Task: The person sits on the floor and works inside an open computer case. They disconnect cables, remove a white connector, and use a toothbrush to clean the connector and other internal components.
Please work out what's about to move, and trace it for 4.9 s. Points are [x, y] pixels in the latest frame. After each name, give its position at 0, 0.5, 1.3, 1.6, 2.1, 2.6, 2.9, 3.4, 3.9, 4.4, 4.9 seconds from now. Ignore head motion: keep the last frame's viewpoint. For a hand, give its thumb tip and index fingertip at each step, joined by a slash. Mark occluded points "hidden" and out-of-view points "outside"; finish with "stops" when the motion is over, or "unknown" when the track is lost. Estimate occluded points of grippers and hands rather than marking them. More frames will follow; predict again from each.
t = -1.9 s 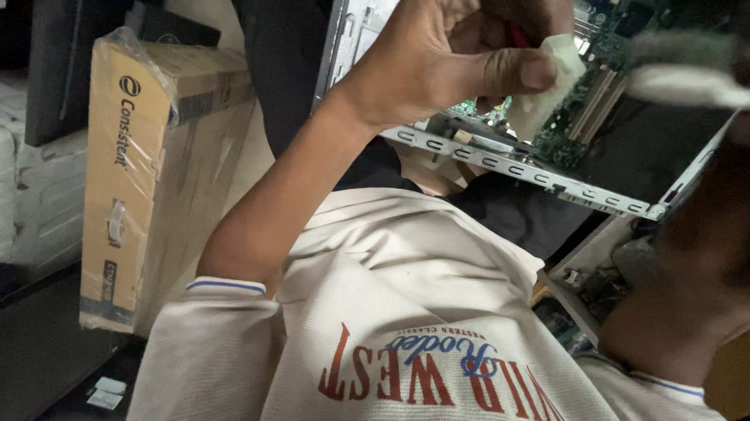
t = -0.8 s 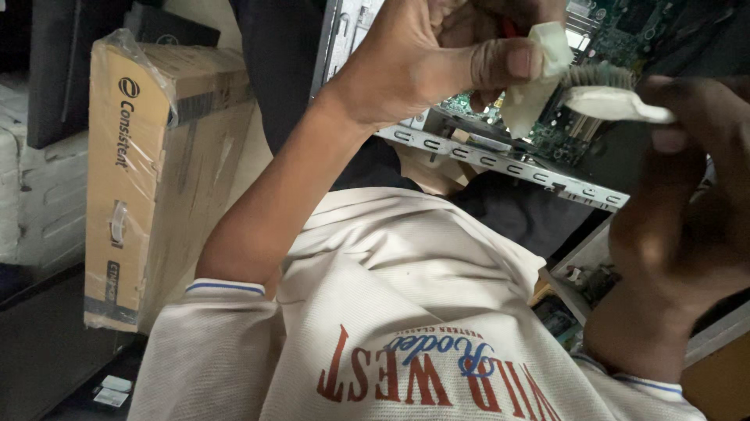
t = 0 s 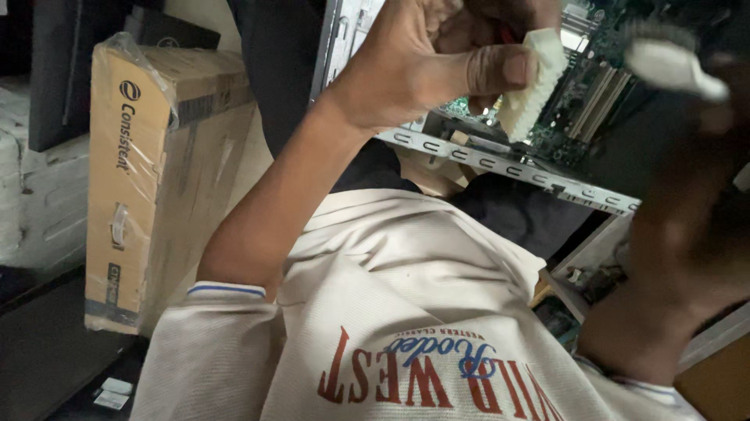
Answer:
white multi-pin power connector: [533, 85] [574, 72] [587, 90] [576, 81] [539, 67] [538, 65] [535, 64] [535, 69] [542, 60] [584, 72] [590, 77]
white toothbrush: [710, 87] [543, 172] [548, 170] [528, 229] [676, 113] [653, 57] [661, 71] [642, 67] [664, 38] [539, 172] [539, 175]
left hand: [527, 78]/[539, 45] [559, 89]/[562, 54] [556, 110]/[558, 83] [548, 86]/[555, 64] [516, 53]/[521, 53] [520, 48]/[520, 54] [526, 47]/[523, 48] [517, 58]/[527, 50] [523, 46]/[529, 40] [542, 83]/[552, 53] [548, 93]/[549, 62]
right hand: [660, 139]/[671, 117] [544, 188]/[528, 178] [547, 173]/[536, 163] [549, 256]/[542, 221] [673, 157]/[675, 134] [669, 121]/[664, 88] [666, 112]/[660, 83] [657, 96]/[650, 74] [689, 97]/[692, 68] [541, 187]/[525, 177] [544, 188]/[529, 176]

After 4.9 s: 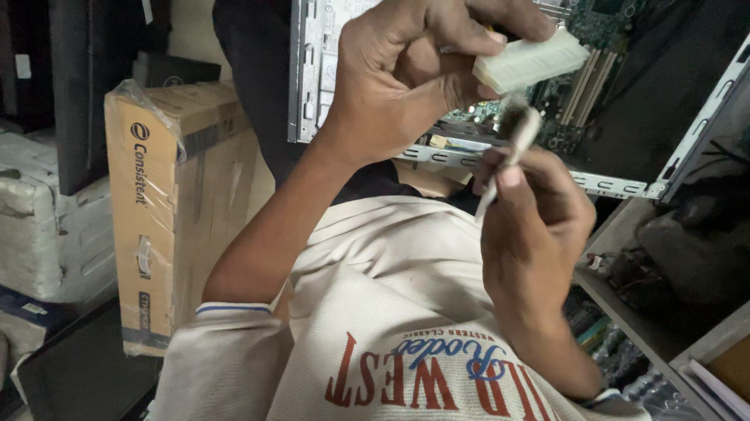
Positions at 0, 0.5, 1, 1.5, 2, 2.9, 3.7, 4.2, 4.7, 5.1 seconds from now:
white multi-pin power connector: [532, 62] [475, 52] [458, 57] [454, 57] [454, 60] [511, 60] [509, 64] [455, 58] [454, 55] [450, 53]
white toothbrush: [509, 164] [545, 182] [569, 77] [555, 70] [551, 72] [482, 177] [454, 172] [571, 111] [560, 73] [546, 67]
left hand: [499, 82]/[487, 53] [449, 46]/[455, 30] [431, 31]/[440, 39] [430, 32]/[440, 37] [427, 37]/[438, 38] [487, 79]/[484, 32] [488, 76]/[490, 30] [437, 37]/[469, 12] [435, 28]/[456, 22] [432, 26]/[459, 13]
right hand: [514, 176]/[500, 165] [528, 191]/[533, 182] [555, 104]/[560, 102] [549, 93]/[552, 88] [544, 80]/[542, 77] [490, 192]/[470, 178] [457, 177]/[445, 168] [584, 119]/[585, 112] [567, 90]/[561, 78] [567, 77]/[563, 68]

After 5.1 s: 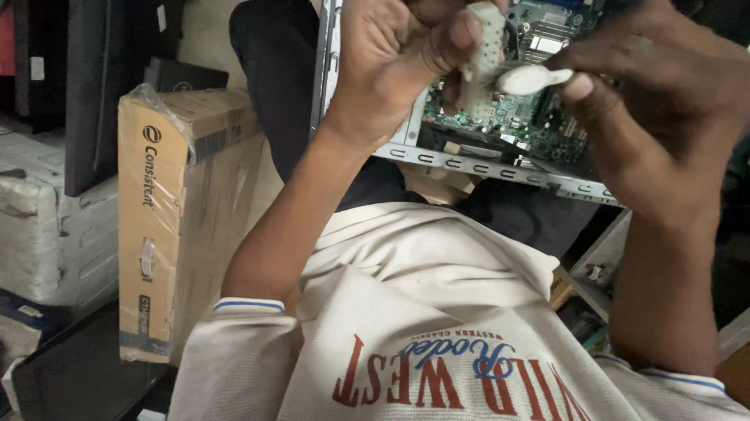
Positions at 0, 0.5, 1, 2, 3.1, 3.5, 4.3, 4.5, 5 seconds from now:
white multi-pin power connector: [483, 62] [528, 68] [536, 74] [491, 77] [446, 75] [446, 69] [476, 63] [489, 64] [488, 63]
white toothbrush: [566, 76] [535, 189] [500, 187] [602, 164] [545, 102] [539, 88] [588, 133] [525, 146] [515, 159]
left hand: [469, 37]/[490, 25] [510, 87]/[508, 43] [516, 87]/[517, 43] [484, 59]/[494, 39] [435, 44]/[454, 26] [441, 41]/[454, 17] [469, 83]/[441, 41] [482, 89]/[445, 60] [473, 92]/[433, 67]
right hand: [587, 86]/[582, 77] [540, 204]/[521, 190] [504, 192]/[495, 190] [590, 174]/[588, 156] [535, 109]/[535, 93] [536, 97]/[537, 84] [590, 132]/[577, 122] [532, 144]/[519, 133] [521, 157]/[509, 146]

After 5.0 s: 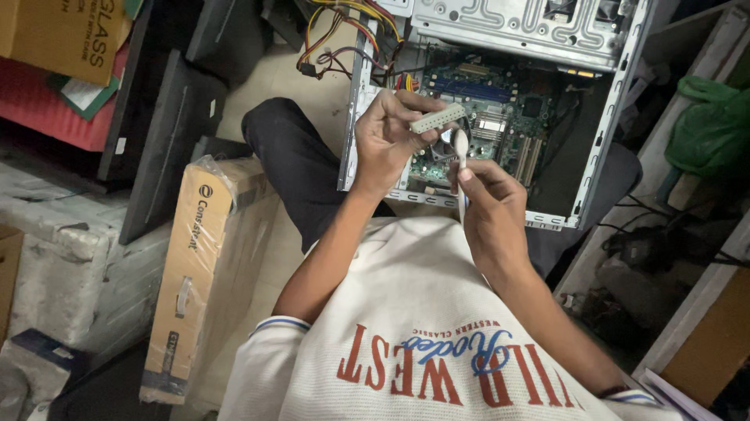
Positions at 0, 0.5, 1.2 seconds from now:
white toothbrush: [462, 173] [458, 169] [510, 159]
left hand: [432, 133]/[411, 121] [431, 129]/[409, 116] [442, 128]/[423, 110]
right hand: [465, 171]/[458, 167] [458, 172]/[452, 168] [483, 163]/[486, 157]

